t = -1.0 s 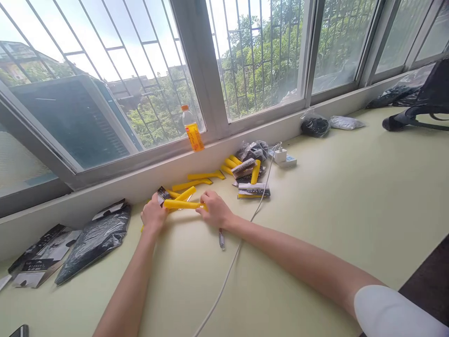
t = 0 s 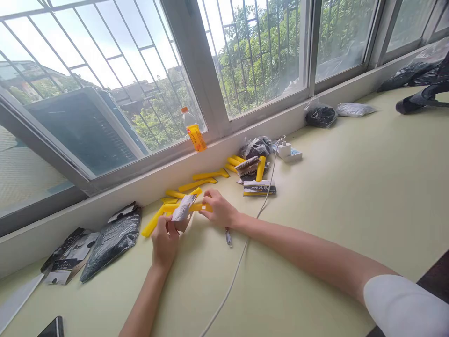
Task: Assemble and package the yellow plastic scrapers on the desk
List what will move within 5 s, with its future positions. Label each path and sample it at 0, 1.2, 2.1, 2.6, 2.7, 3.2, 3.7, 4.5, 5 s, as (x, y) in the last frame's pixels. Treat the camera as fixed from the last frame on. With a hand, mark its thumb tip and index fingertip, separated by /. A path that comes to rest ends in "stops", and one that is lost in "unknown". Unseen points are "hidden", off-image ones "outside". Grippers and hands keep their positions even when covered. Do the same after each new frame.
yellow plastic scraper: (196, 207) (191, 216) (190, 205) (188, 203) (188, 201) (190, 191) (246, 157) stops
printed cardboard sleeve: (183, 212) (183, 221) (200, 220) (200, 224) (198, 223) (190, 203) (249, 171) (255, 166) (255, 166)
printed cardboard sleeve: (123, 213) (123, 213) (123, 213) (123, 213) (123, 213) (123, 213) (123, 213) (123, 213) (117, 220)
left hand: (172, 221)/(173, 222) (177, 218)/(174, 223) (190, 224)/(184, 227) (196, 218)/(188, 219) (193, 217)/(186, 218) (180, 212)/(185, 211) (189, 213)/(192, 215) (128, 212)/(110, 219) (123, 220)/(117, 222)
right hand: (200, 213)/(204, 209) (205, 223)/(197, 213) (204, 226)/(199, 213) (203, 221)/(197, 216) (200, 231)/(193, 217) (208, 199)/(194, 197) (260, 167)/(250, 165) (203, 218)/(199, 219) (206, 214)/(200, 215)

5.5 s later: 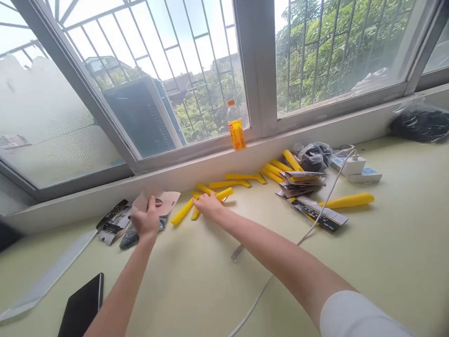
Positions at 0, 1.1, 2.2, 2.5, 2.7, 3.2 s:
yellow plastic scraper: (216, 198) (242, 260) (237, 236) (240, 232) (238, 233) (220, 232)
printed cardboard sleeve: hidden (229, 223) (243, 242) (244, 242) (243, 249) (246, 237)
right hand: (207, 212)/(197, 206) (262, 264)/(244, 270) (262, 240)/(243, 226) (251, 246)/(242, 219) (253, 249)/(239, 221) (262, 233)/(253, 236)

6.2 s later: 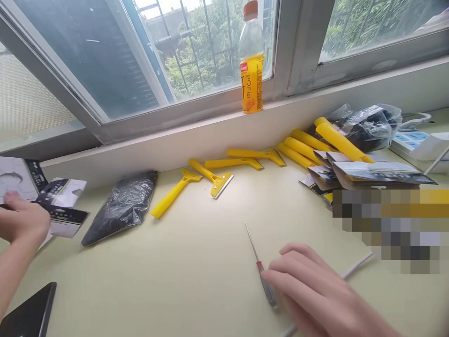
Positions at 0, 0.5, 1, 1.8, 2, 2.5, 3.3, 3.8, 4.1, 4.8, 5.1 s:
yellow plastic scraper: (211, 177) (211, 177) (211, 177) (222, 182) (227, 248) outside (258, 308) (231, 273) (249, 270) (285, 182) (283, 191)
printed cardboard sleeve: hidden (119, 237) (120, 227) (156, 245) (165, 226) (228, 263) hidden outside hidden (318, 224) (332, 235)
printed cardboard sleeve: hidden (147, 191) (154, 200) stops
printed cardboard sleeve: hidden (102, 195) (79, 223) stops
right hand: (286, 285)/(272, 292) (285, 282)/(263, 283) (245, 223)/(233, 217) (233, 190)/(226, 190) (256, 246)/(235, 243) outside/(269, 331) (266, 293)/(256, 276) (295, 289)/(271, 276) (324, 275)/(294, 269) (346, 220)/(315, 212) (298, 186)/(276, 177)

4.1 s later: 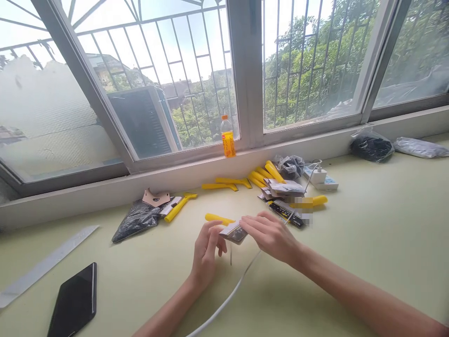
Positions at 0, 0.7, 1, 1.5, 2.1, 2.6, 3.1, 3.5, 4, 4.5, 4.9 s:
yellow plastic scraper: (220, 220) (250, 196) (247, 199) stops
printed cardboard sleeve: (234, 232) (261, 213) stops
yellow plastic scraper: (233, 182) (233, 182) (233, 182) (231, 182) (234, 181) (220, 215) (221, 220) stops
printed cardboard sleeve: (170, 206) (170, 206) (170, 206) (174, 205) (180, 202) (195, 203) (197, 204) (198, 205) (201, 205) stops
left hand: (215, 230)/(222, 226) (213, 228)/(216, 226) (183, 216)/(184, 211) (176, 213)/(172, 205) (174, 207)/(169, 201) (187, 211)/(183, 207) (189, 212)/(184, 206) (190, 212)/(185, 206) (194, 209)/(193, 208) (201, 211)/(193, 205) (204, 212)/(197, 205)
right hand: (253, 226)/(241, 224) (282, 216)/(269, 214) (254, 197)/(244, 193) (241, 186)/(237, 180) (241, 184)/(243, 184) (224, 218)/(228, 219) (226, 225)/(230, 228) (227, 224)/(234, 230) (226, 225)/(235, 230) (226, 224)/(233, 230) (225, 225)/(231, 230)

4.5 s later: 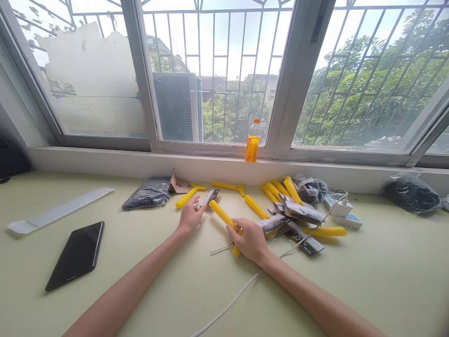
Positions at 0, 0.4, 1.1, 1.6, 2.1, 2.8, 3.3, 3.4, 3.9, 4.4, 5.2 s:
yellow plastic scraper: (226, 219) (226, 220) (225, 217) (225, 219) (223, 218) (214, 217) (216, 213) (215, 213) (218, 210) (220, 215) (209, 210)
printed cardboard sleeve: (212, 198) (209, 198) (217, 204) (219, 207) (215, 205) (211, 202) (206, 202) (206, 202) (205, 201) (219, 212) (229, 227)
left hand: (207, 204)/(201, 196) (210, 206)/(204, 198) (210, 202)/(211, 202) (212, 205)/(215, 200) (211, 204)/(213, 199) (205, 198)/(208, 192) (203, 198)/(206, 194) (204, 199)/(208, 196) (202, 197)/(202, 198) (218, 208)/(219, 210) (219, 210)/(227, 215)
right hand: (230, 225)/(234, 233) (229, 225)/(232, 232) (233, 225)/(229, 213) (232, 226)/(227, 219) (227, 227)/(226, 220) (216, 241)/(210, 227) (230, 227)/(222, 214) (231, 227)/(222, 220) (235, 221)/(223, 215) (233, 220)/(224, 216) (229, 221)/(223, 219)

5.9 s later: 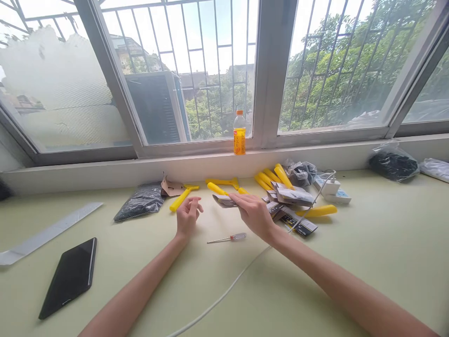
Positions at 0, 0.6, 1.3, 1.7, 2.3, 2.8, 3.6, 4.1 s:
yellow plastic scraper: (218, 191) (247, 192) stops
printed cardboard sleeve: (226, 200) (257, 197) (260, 195) stops
printed cardboard sleeve: (172, 187) (172, 187) (172, 188) (172, 189) (183, 191) (195, 181) (224, 198) (229, 206)
yellow plastic scraper: (182, 198) (182, 198) (182, 198) (182, 198) (204, 197) (209, 195) stops
left hand: (195, 198)/(200, 200) (174, 196)/(164, 189) (179, 191)/(170, 184) (175, 190)/(167, 185) (199, 195)/(184, 185) (205, 196)/(193, 178) (215, 205)/(216, 190) (211, 208)/(215, 205)
right hand: (241, 204)/(227, 198) (266, 200)/(260, 194) (225, 226)/(218, 228) (221, 228)/(218, 231) (220, 227)/(219, 233) (220, 226)/(217, 228) (221, 226)/(221, 231) (224, 223)/(221, 225)

